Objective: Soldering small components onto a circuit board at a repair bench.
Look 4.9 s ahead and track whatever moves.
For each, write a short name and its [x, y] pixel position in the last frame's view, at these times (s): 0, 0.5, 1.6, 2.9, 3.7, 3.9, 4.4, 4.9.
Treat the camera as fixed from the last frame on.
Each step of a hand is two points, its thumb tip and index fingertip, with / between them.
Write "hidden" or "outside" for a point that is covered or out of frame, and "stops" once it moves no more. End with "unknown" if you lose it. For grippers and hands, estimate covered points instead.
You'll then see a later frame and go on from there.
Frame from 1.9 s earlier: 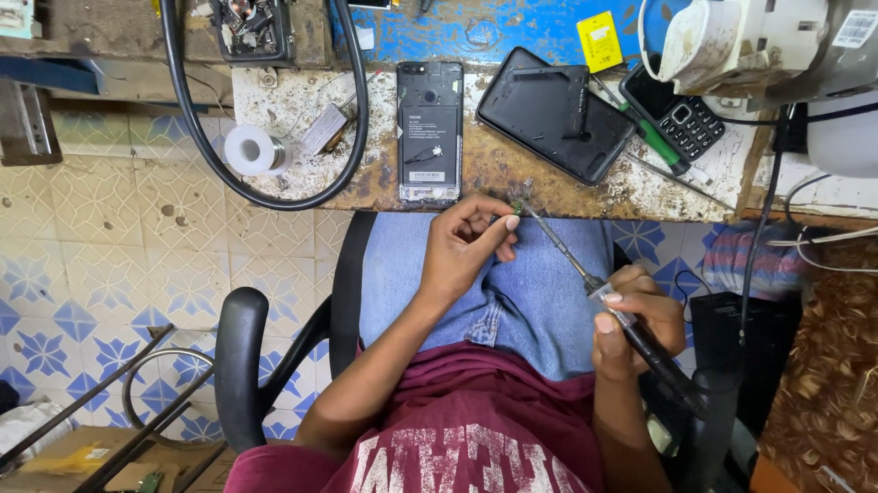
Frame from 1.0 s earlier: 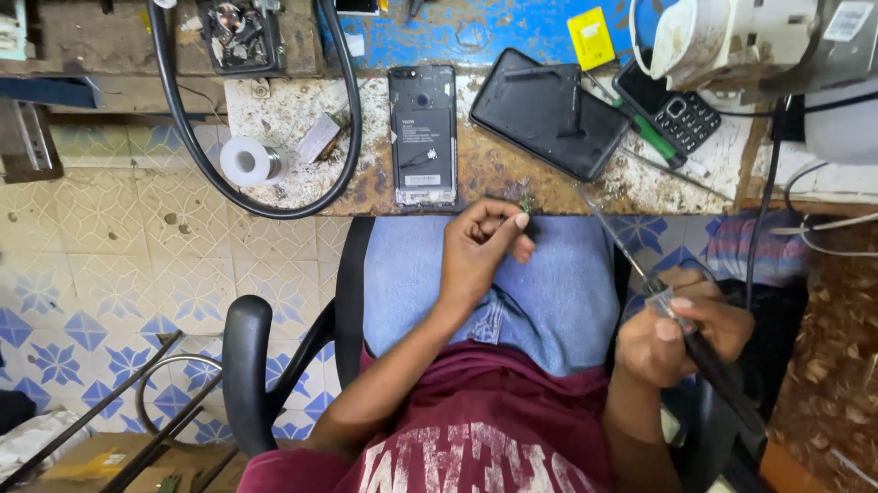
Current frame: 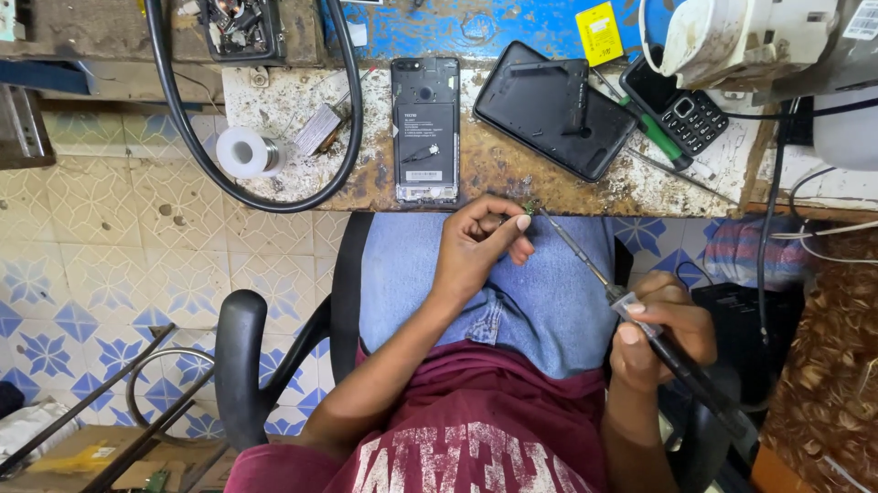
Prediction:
soldering iron with black handle: [637, 316] [621, 311] [624, 312] [663, 318] [661, 316] [662, 317] [660, 318] [587, 279]
small green circuit board: [528, 211] [526, 211] [527, 212] [527, 225] [540, 203] [541, 205] [537, 205] [439, 230]
left hand: [527, 222]/[526, 217] [526, 223]/[526, 216] [526, 222]/[525, 216] [525, 240]/[525, 238] [537, 214]/[539, 211] [537, 215]/[538, 212] [533, 215]/[535, 211] [437, 243]/[437, 238]
right hand: [626, 326]/[640, 315] [607, 321]/[617, 311] [611, 323]/[619, 312] [656, 326]/[671, 315] [656, 321]/[669, 311] [655, 325]/[669, 313] [656, 328]/[672, 318] [590, 294]/[599, 270]

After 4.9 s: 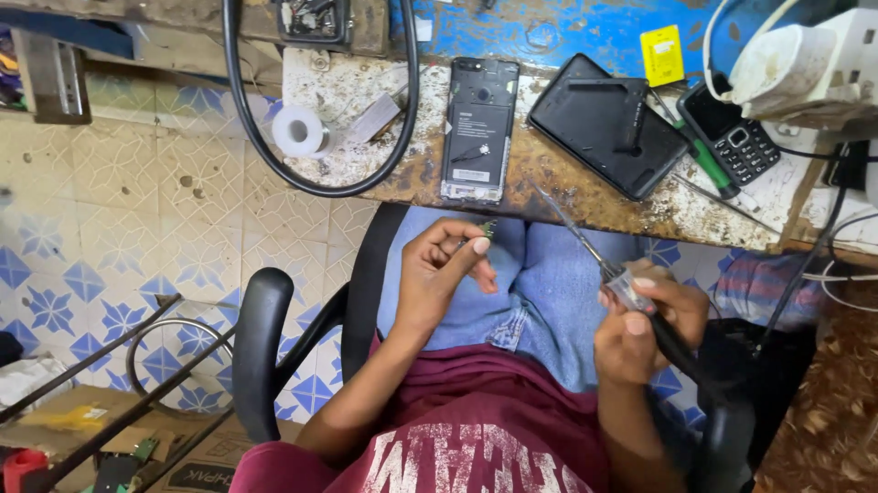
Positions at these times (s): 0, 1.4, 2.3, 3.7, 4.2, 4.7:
soldering iron with black handle: [631, 294] [670, 292] [759, 323] [652, 329] [640, 308] [635, 307]
small green circuit board: [487, 230] [330, 61] [624, 231] [542, 231] [536, 227] [534, 228]
white spool of solder wire: [299, 131] [355, 176] [536, 188] stops
left hand: [484, 243]/[483, 238] [336, 90]/[337, 81] [617, 238]/[620, 232] [542, 246]/[543, 241] [534, 238]/[534, 235] [533, 237]/[532, 234]
right hand: [635, 310]/[643, 287] [673, 312]/[683, 287] [765, 344]/[777, 323] [661, 337]/[662, 325] [645, 314]/[644, 306] [635, 305]/[634, 299]

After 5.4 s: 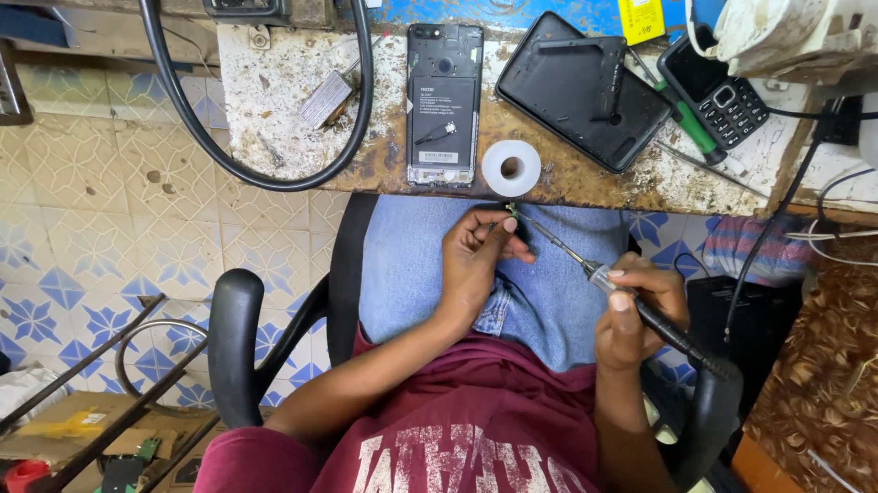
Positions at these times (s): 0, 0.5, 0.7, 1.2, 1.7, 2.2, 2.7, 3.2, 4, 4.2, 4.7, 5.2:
right hand: [619, 292]/[617, 284] [616, 293]/[615, 285] [614, 294]/[613, 285] [604, 298]/[604, 286] [599, 302]/[597, 290] [594, 307]/[591, 294] [593, 307]/[590, 293] [596, 306]/[593, 292] [615, 302]/[611, 290] [610, 299]/[609, 289] [604, 298]/[603, 286] [613, 305]/[611, 292]

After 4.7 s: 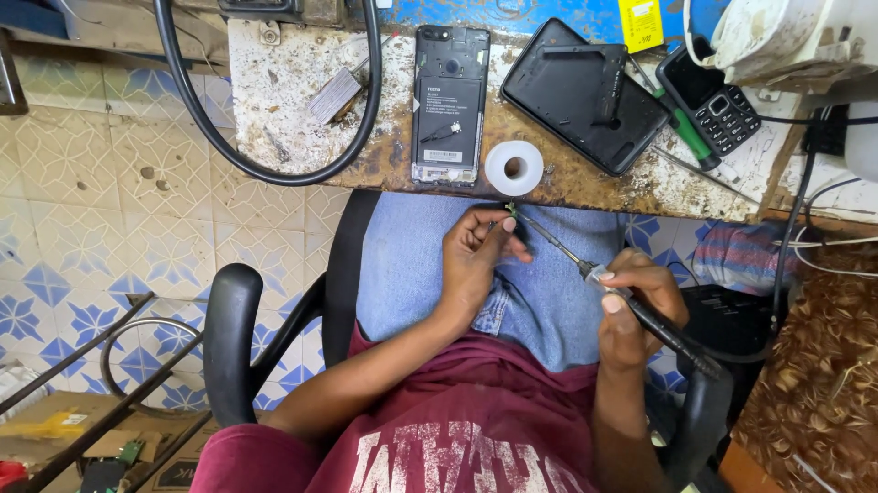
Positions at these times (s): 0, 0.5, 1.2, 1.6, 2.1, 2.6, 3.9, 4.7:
soldering iron with black handle: [616, 290] [621, 293] [702, 321] [685, 318] [679, 311] [714, 300] [712, 284] [703, 281]
small green circuit board: [510, 210] [514, 211] [568, 211] stops
left hand: [508, 222]/[509, 214] [514, 224]/[514, 217] [565, 223]/[566, 216] stops
right hand: [606, 295]/[604, 284] [614, 302]/[611, 290] [709, 335]/[712, 323] [690, 333]/[692, 320] [675, 325]/[676, 311] [707, 311]/[717, 303] [715, 295]/[709, 279] [707, 293]/[703, 278]

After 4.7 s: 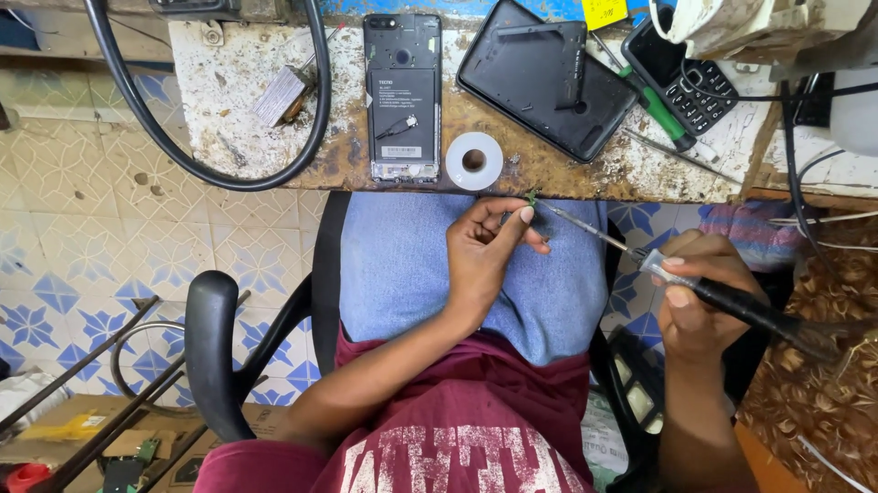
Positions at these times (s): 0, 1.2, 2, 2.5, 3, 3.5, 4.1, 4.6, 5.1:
soldering iron with black handle: [669, 273] [674, 273] [665, 273] [792, 274] [768, 280] [710, 296] stops
small green circuit board: [531, 201] [530, 201] [530, 201] [600, 328] [570, 188] [569, 195] stops
left hand: [527, 212]/[529, 207] [527, 213]/[529, 206] [526, 213]/[527, 207] [580, 304]/[587, 299] [565, 203]/[566, 196] [566, 205]/[567, 201] stops
right hand: [673, 285]/[670, 269] [678, 287]/[676, 271] [669, 289]/[666, 270] [804, 294]/[818, 291] [778, 296]/[791, 291] [710, 313]/[710, 294] [698, 314]/[701, 294] [702, 312]/[702, 293] [701, 321]/[705, 302]

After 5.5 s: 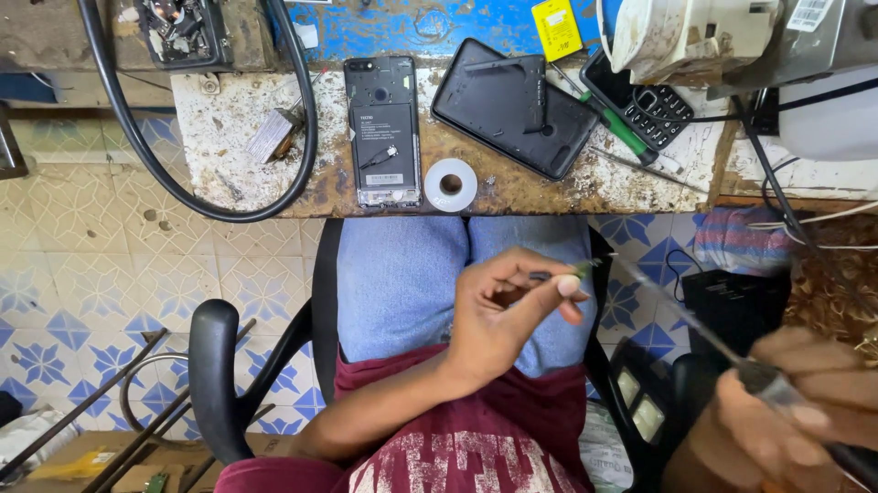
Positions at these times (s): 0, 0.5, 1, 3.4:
soldering iron with black handle: [768, 390] [786, 358] [691, 328] [769, 404]
small green circuit board: [578, 273] [562, 202] [563, 211] [576, 200]
left hand: [564, 276]/[571, 267] [557, 215]/[559, 212] [559, 221]/[561, 217] [573, 210]/[572, 209]
right hand: [811, 421]/[791, 407] [822, 356]/[825, 380] [685, 356]/[695, 330] [813, 450]/[790, 418]

